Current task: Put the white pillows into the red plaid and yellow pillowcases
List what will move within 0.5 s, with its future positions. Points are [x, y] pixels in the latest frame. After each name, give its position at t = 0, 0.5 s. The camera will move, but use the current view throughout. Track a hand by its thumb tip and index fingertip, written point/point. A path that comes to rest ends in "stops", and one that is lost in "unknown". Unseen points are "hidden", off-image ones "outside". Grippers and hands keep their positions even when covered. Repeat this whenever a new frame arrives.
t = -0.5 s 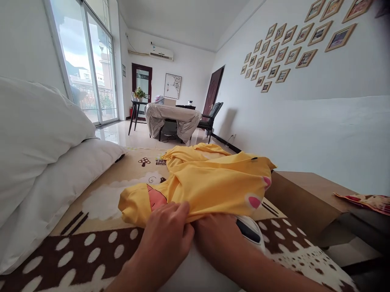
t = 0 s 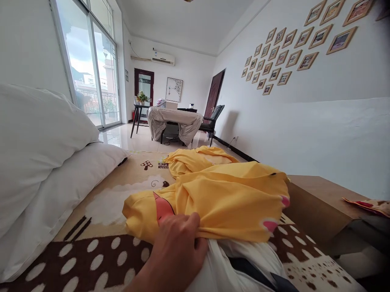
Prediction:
left hand: [194, 236]/[194, 238] [197, 234]/[201, 249]

